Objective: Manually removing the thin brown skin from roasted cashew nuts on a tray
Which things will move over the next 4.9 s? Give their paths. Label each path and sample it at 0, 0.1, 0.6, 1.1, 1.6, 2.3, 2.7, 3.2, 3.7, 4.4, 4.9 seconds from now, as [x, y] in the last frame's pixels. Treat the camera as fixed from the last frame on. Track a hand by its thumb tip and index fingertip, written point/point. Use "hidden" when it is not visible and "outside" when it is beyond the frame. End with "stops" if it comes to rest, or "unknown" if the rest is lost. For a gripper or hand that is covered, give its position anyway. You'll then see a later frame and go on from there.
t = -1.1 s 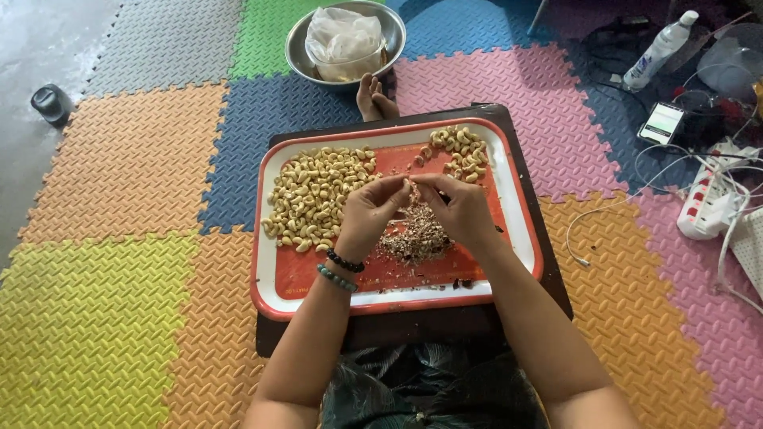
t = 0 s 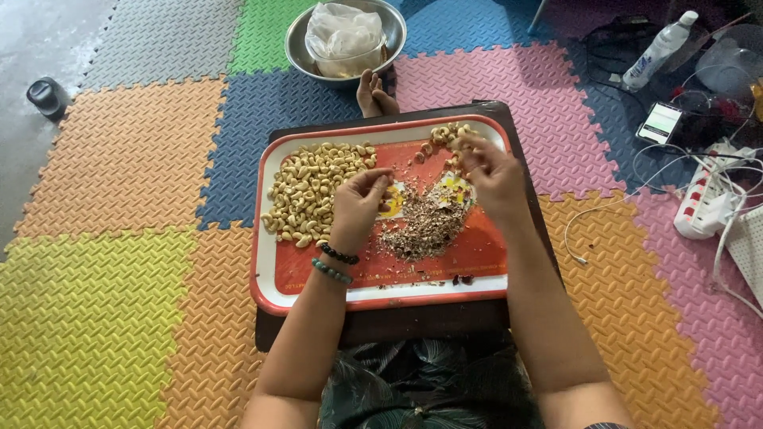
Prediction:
small dark peeling knife: hidden hidden [449, 146] [422, 160] [428, 187] [432, 187] [439, 182] stops
cashew with brown skin: [420, 157] [420, 157] [420, 157] [408, 159] [406, 179] [411, 181] [415, 184] [413, 182] [415, 188] [406, 182] [400, 182]
left hand: [385, 179]/[389, 172] [385, 177]/[387, 169] [386, 180]/[391, 167] [387, 179]/[390, 161] [403, 187]/[400, 176] [403, 186]/[404, 181] [403, 186]/[407, 181] [403, 186]/[405, 180] [410, 194]/[409, 188] [398, 184]/[404, 175] [390, 178]/[401, 179]
right hand: [466, 154]/[459, 138] [481, 153]/[477, 138] [442, 157]/[438, 129] [407, 172]/[408, 162] [408, 185]/[407, 177] [413, 185]/[414, 181] [421, 184]/[420, 181] [412, 186]/[416, 180] [415, 187]/[419, 184] [414, 188]/[417, 158] [422, 174]/[417, 154]

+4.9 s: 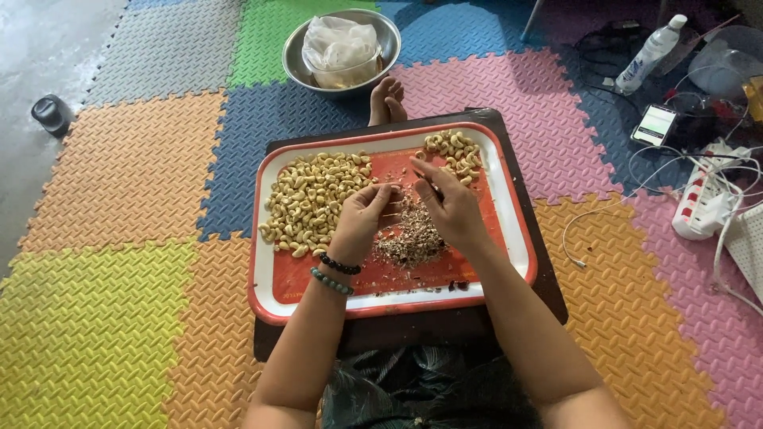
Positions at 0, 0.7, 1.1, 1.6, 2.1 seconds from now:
right hand: [416, 180]/[411, 161] [407, 193]/[397, 183] stops

